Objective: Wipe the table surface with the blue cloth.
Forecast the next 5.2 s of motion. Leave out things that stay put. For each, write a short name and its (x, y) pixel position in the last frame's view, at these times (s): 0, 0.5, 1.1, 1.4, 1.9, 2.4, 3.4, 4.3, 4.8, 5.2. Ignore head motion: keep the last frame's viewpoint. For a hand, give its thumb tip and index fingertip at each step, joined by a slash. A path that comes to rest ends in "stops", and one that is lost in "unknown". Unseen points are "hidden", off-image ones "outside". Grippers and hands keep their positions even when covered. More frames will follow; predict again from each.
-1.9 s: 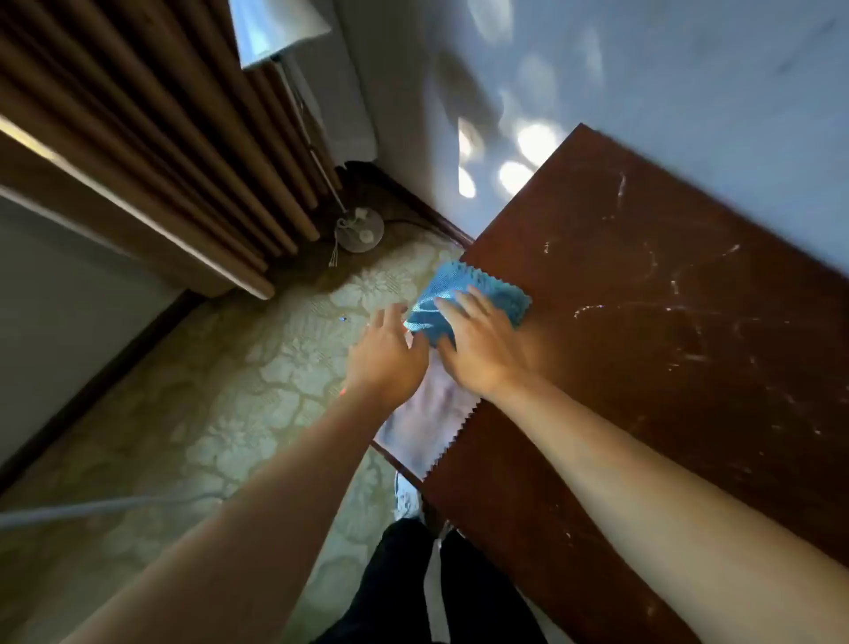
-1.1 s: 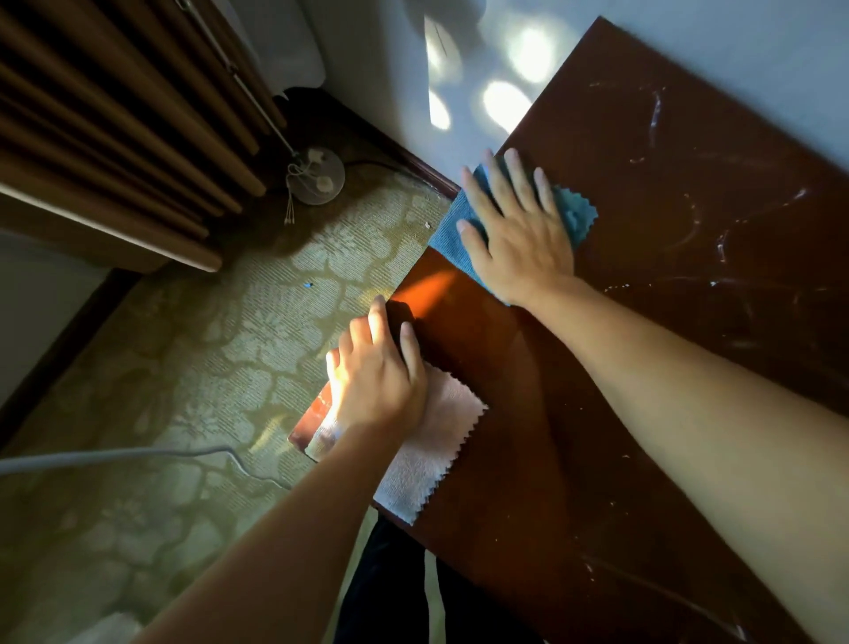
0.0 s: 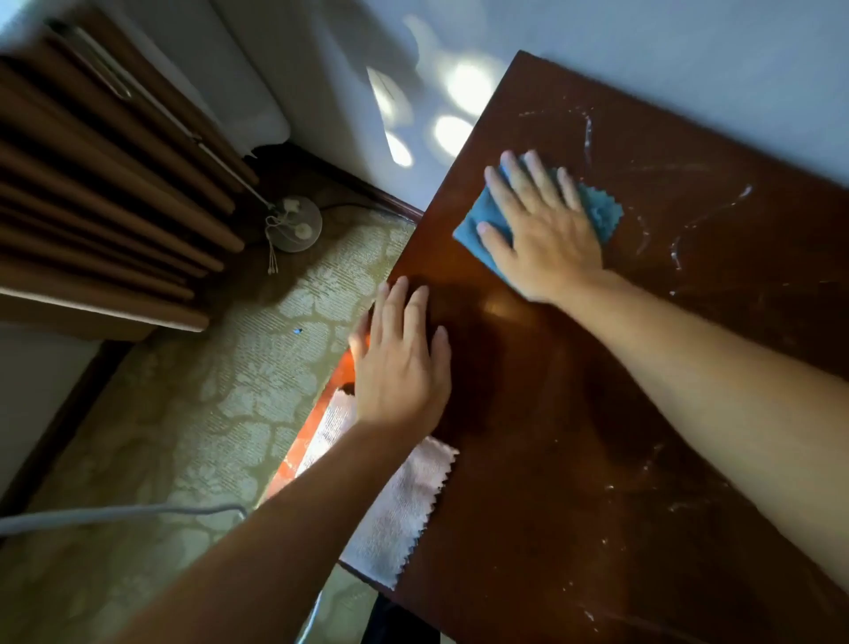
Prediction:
blue cloth: (536, 226) (535, 233) (516, 175) (530, 162) (567, 142) (607, 137) (704, 194) (661, 306) (677, 244) (644, 281)
left hand: (436, 327)/(414, 291) (462, 287)/(437, 250) (463, 290)/(435, 254) (462, 292)/(434, 253) (464, 291)/(435, 252) (461, 292)/(435, 253) (470, 298)/(455, 255) (469, 294)/(457, 253) stops
right hand: (482, 225)/(493, 168) (484, 236)/(483, 181) (466, 179)/(461, 130) (485, 163)/(492, 113) (516, 141)/(528, 93) (554, 135)/(562, 88) (649, 185)/(656, 138) (608, 291)/(633, 236) (623, 232)/(646, 181) (586, 277)/(597, 222)

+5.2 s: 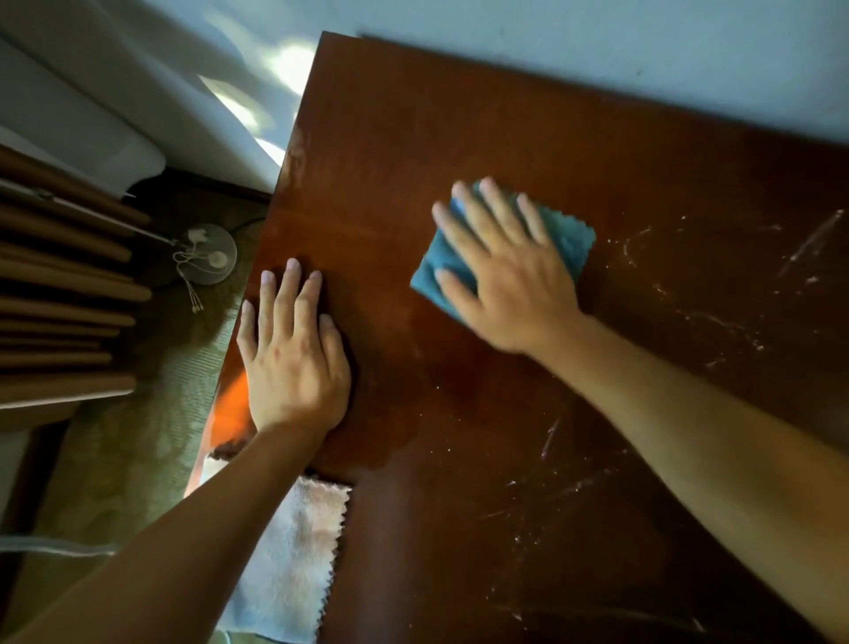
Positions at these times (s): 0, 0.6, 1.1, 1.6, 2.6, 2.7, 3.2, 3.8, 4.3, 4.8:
blue cloth: (503, 259) (563, 291) (586, 334) (521, 267) (701, 216) (649, 221) (592, 229) (501, 340) (458, 437) (421, 562)
left hand: (319, 315)/(304, 272) (368, 334)/(357, 289) (372, 345)/(359, 297) (374, 344)/(359, 296) (375, 344)/(358, 296) (375, 344)/(358, 296) (375, 345)/(360, 294) (352, 374)/(346, 324) (318, 475)/(313, 413) (319, 473)/(314, 413)
right hand: (442, 269)/(443, 207) (503, 299)/(503, 236) (526, 338)/(527, 275) (461, 279)/(462, 215) (647, 191)/(680, 140) (593, 201)/(623, 150) (527, 221)/(560, 161) (439, 337)/(461, 274) (397, 442)/(412, 374) (360, 569)/(366, 493)

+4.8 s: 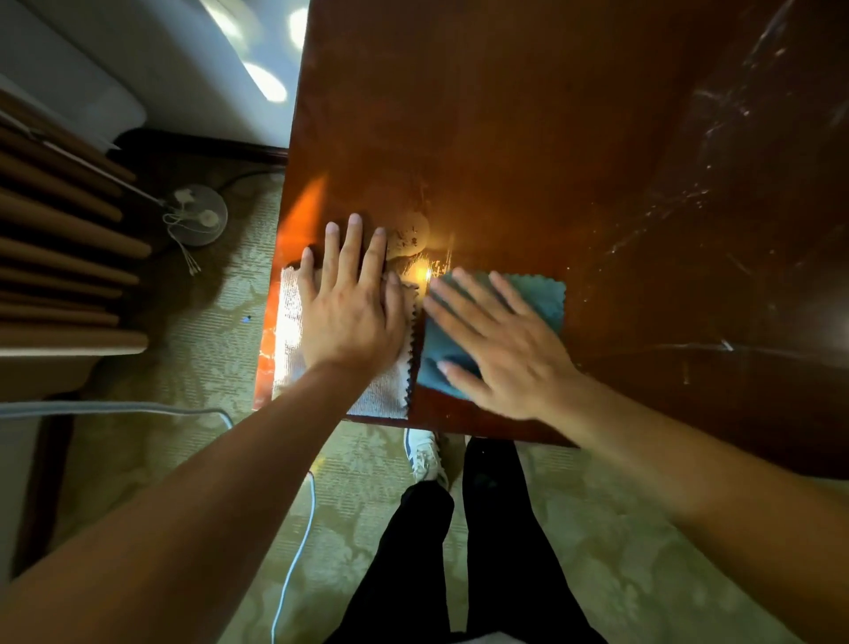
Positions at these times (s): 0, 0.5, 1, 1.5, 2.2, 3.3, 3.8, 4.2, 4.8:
blue cloth: (491, 337) (501, 396) (552, 401) (592, 288) (576, 337) (636, 389) (675, 389) (753, 338) (742, 321)
left hand: (390, 272)/(374, 228) (394, 274)/(374, 228) (485, 276)/(479, 230) (485, 278)/(479, 233) (487, 279)/(480, 235) (542, 303)/(539, 256) (543, 303)/(539, 256) (543, 303)/(540, 256) (539, 298)/(527, 266)
right hand: (437, 357)/(432, 289) (448, 414)/(443, 349) (498, 413)/(503, 348) (535, 293)/(549, 234) (524, 342)/(531, 281) (588, 365)/(621, 322) (632, 355)/(676, 322) (716, 301)/(767, 275) (703, 287)/(762, 260)

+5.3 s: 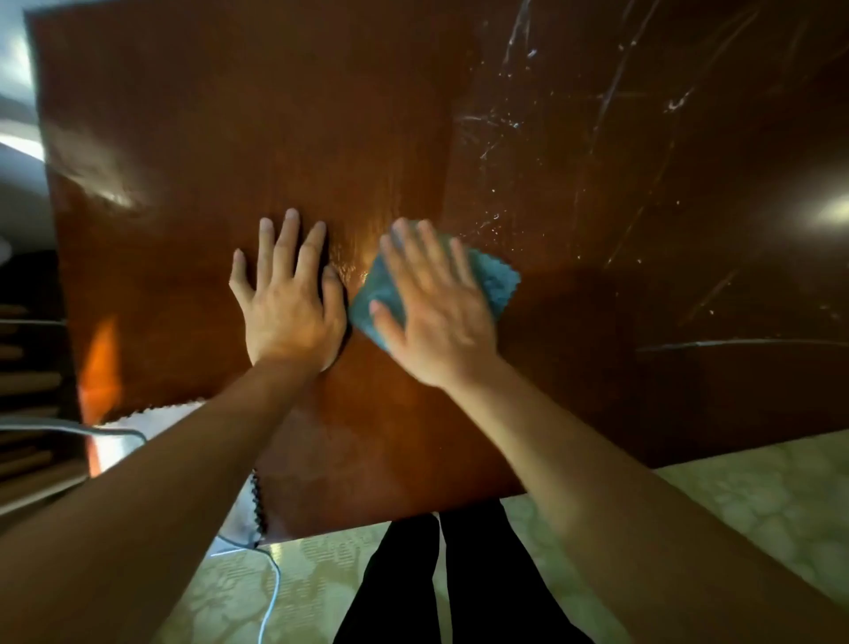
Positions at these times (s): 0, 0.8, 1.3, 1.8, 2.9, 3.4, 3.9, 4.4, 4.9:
blue cloth: (434, 299) (590, 258) (547, 195) (531, 122) (506, 30) (547, 31) (551, 4) (338, 22) (501, 10)
left hand: (326, 266)/(311, 224) (336, 260)/(322, 237) (378, 188)/(363, 149) (388, 139)/(368, 101) (390, 142)/(371, 107) (393, 147)/(372, 111) (391, 150)/(371, 116) (398, 167)/(371, 120) (391, 149)/(372, 116)
right hand: (380, 298)/(397, 236) (543, 225)/(593, 189) (499, 178)/(533, 128) (479, 120)/(500, 68) (454, 34)/outside (498, 10)/outside outside (281, 14)/outside outside

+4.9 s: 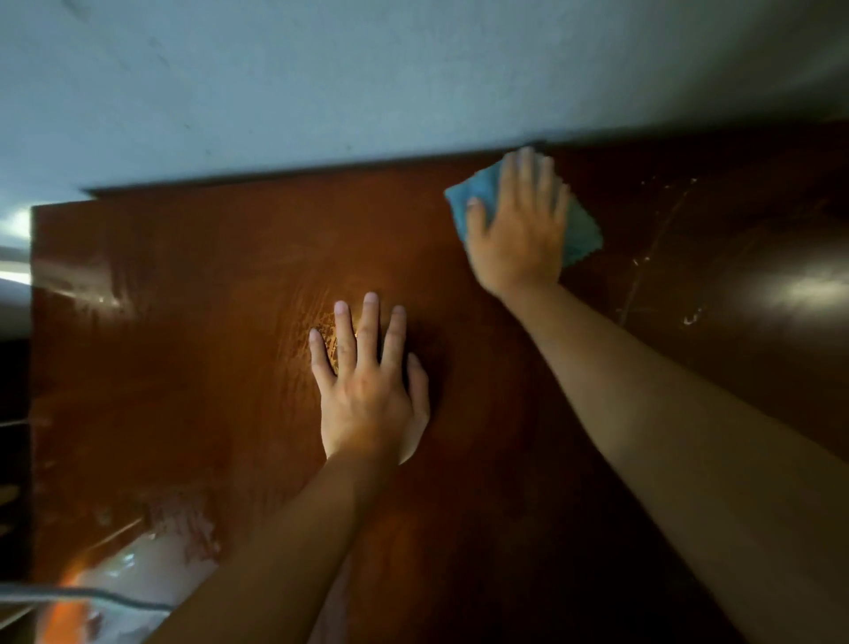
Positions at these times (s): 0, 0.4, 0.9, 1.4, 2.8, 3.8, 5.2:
blue cloth: (523, 216) (620, 224) (661, 214) (636, 294) (685, 345) (693, 445) outside
left hand: (411, 355)/(391, 312) (413, 355)/(390, 309) (544, 366)/(523, 318) (547, 368)/(520, 322) (548, 367)/(521, 319) (502, 516)/(495, 462) (534, 535)/(527, 485)
right hand: (479, 200)/(519, 158) (577, 205)/(607, 162) (620, 204)/(643, 158) (592, 292)/(601, 238) (640, 332)/(666, 283) (645, 429)/(671, 375) (549, 626)/(586, 560)

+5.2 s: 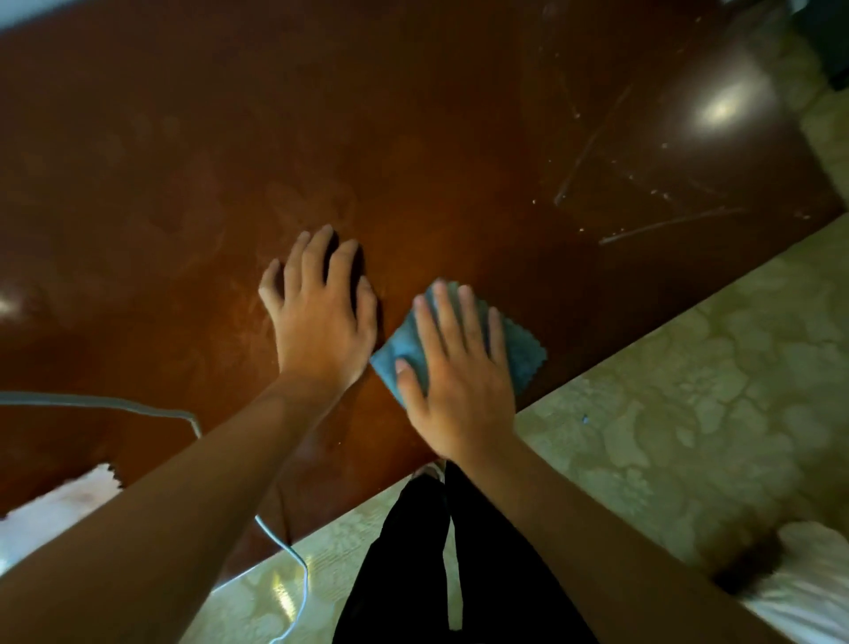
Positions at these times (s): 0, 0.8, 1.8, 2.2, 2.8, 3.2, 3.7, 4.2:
blue cloth: (458, 356) (616, 286) (527, 252) (579, 228) (581, 251) (672, 236) (727, 243) (697, 258)
left hand: (358, 276)/(345, 242) (461, 252)/(450, 210) (458, 250)/(447, 212) (459, 254)/(448, 212) (462, 253)/(448, 211) (464, 253)/(449, 214) (589, 230)/(576, 190) (590, 233)/(567, 195)
right hand: (404, 353)/(427, 295) (561, 276)/(593, 225) (471, 265)/(473, 206) (532, 211)/(563, 163) (532, 242)/(560, 192) (625, 228)/(643, 182) (681, 237)/(702, 187) (655, 256)/(665, 205)

